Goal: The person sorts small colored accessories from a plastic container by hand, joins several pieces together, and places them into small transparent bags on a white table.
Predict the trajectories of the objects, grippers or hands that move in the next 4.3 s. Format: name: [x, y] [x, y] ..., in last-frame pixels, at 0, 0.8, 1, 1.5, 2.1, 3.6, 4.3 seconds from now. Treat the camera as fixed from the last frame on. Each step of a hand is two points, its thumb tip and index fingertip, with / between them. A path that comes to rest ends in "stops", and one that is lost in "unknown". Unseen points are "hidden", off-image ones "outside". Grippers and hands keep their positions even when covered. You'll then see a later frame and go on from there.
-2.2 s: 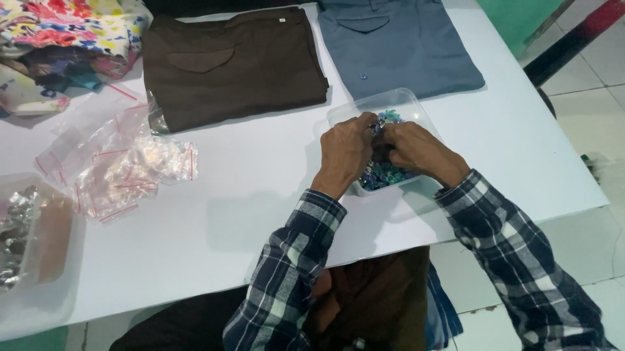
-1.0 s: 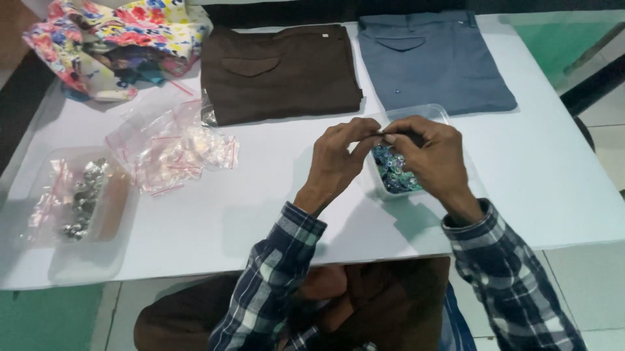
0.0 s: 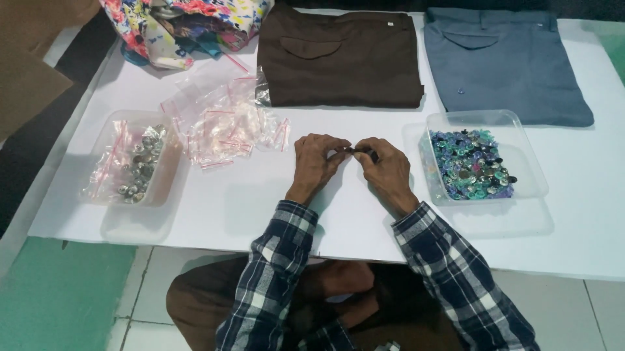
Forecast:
left hand: [345, 154]/[350, 145] [446, 157]/[457, 149] [458, 155]/[470, 154] [476, 156]/[483, 142] [468, 151]/[477, 144] [467, 150]/[476, 144] [422, 158]/[424, 153]
right hand: [359, 154]/[356, 147] [484, 166]/[472, 160] [482, 171]/[480, 167] [492, 147]/[485, 146] [495, 177]/[487, 172] [492, 149]/[483, 148] [433, 158]/[433, 147]

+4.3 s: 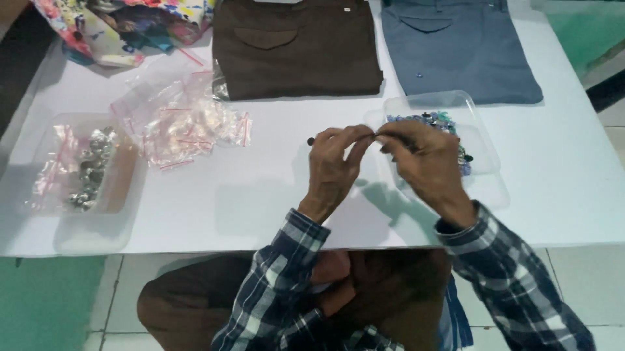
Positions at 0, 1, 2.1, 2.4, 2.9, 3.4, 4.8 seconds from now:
dark round button: [371, 136] [311, 145] stops
dark round button: [378, 137] [318, 145] stops
left hand: [370, 139]/[370, 134] [306, 151]/[304, 140] [337, 148]/[333, 135] [408, 140]/[422, 133] [415, 140]/[423, 128] [421, 136]/[427, 132] [417, 136]/[427, 134]
right hand: [379, 138]/[378, 127] [320, 147]/[321, 136] [431, 138]/[426, 132] [431, 152]/[431, 145] [441, 138]/[434, 129] [438, 146]/[430, 137] [441, 139]/[436, 126]

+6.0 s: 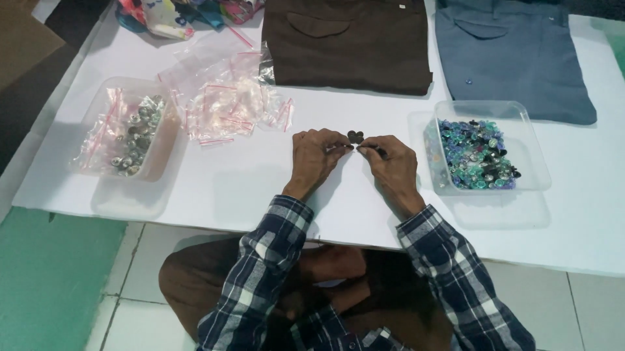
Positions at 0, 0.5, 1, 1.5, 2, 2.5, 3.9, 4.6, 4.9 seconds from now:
left hand: [343, 149]/[349, 143] [343, 147]/[345, 137] [345, 145]/[344, 135] [345, 151]/[341, 137] [455, 147]/[469, 143] [452, 145]/[453, 144] [457, 145]/[474, 133] [449, 144]/[467, 136] [448, 143]/[468, 134]
right hand: [365, 149]/[363, 144] [363, 146]/[364, 138] [363, 144]/[367, 136] [363, 147]/[370, 136] [490, 140]/[491, 133] [484, 159]/[476, 143] [491, 164]/[484, 159] [481, 156]/[479, 146] [490, 155]/[481, 148]

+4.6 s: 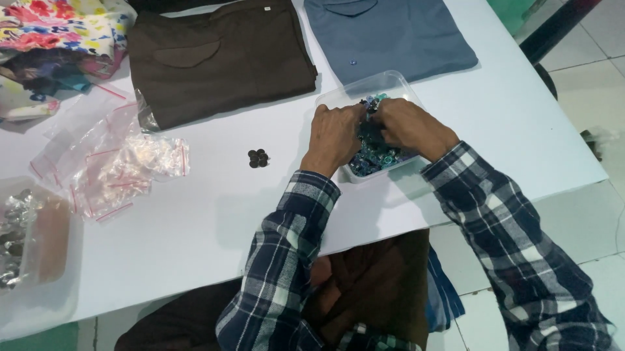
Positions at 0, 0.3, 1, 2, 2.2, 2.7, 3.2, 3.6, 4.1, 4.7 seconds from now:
left hand: [346, 132]/[360, 118] [345, 132]/[360, 117] [373, 111]/[375, 103] [246, 183]/[245, 174] [242, 174]/[245, 169] [247, 176]/[249, 172] [247, 177]/[248, 172] [250, 179]/[253, 173] [342, 141]/[353, 133] [344, 132]/[356, 117]
right hand: [382, 132]/[379, 122] [386, 130]/[378, 125] [382, 113]/[377, 103] [269, 171]/[261, 170] [263, 174]/[255, 171] [261, 173]/[256, 170] [261, 172]/[257, 169] [263, 169]/[259, 166] [352, 140]/[340, 126] [376, 122]/[376, 127]

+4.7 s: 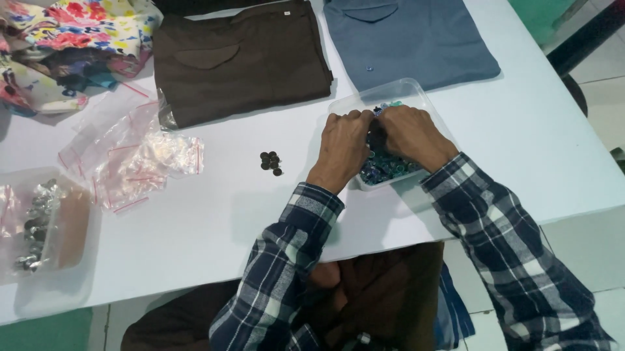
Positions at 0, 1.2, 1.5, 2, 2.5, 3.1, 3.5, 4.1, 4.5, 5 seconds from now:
left hand: [355, 137]/[369, 123] [368, 134]/[374, 133] [369, 136]/[378, 126] [383, 131]/[392, 119] [387, 132]/[391, 122] [379, 118]/[390, 116] [321, 145]/[322, 134] [259, 177]/[261, 173] stops
right hand: [389, 128]/[389, 133] [408, 137]/[405, 133] [399, 138]/[398, 135] [392, 131]/[391, 131] [393, 129]/[390, 129] [392, 124]/[389, 115] [336, 146]/[331, 133] [275, 177]/[268, 173] [267, 172]/[268, 164] [268, 175]/[269, 164]

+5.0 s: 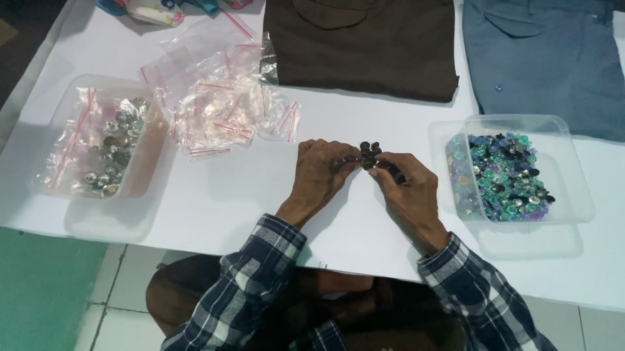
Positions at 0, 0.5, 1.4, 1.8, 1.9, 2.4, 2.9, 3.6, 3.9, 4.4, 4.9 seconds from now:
clear plastic container of blue and teal buttons: [520, 172] [520, 172] [546, 183] [521, 175] [512, 174] [494, 175] stops
small clear zip bag: hidden hidden hidden hidden hidden hidden [253, 110] [262, 107] [241, 106] [254, 111] [247, 108]
left hand: [352, 165]/[358, 159] [355, 165]/[361, 161] [528, 186]/[517, 182] [498, 155]/[479, 160] [486, 141]/[460, 158] [356, 144]/[358, 134] [225, 136]/[215, 119] [258, 89]/[260, 87] [222, 83]/[228, 82] [228, 90]/[221, 85] [216, 86]/[212, 79]
right hand: [374, 167]/[378, 156] [374, 170]/[378, 156] [534, 170]/[533, 160] [534, 168]/[528, 159] [494, 176]/[497, 169] [498, 161]/[493, 166] [262, 131]/[261, 125] [276, 98]/[268, 96] [255, 113]/[253, 113] [266, 104]/[264, 104] [259, 116]/[258, 114]

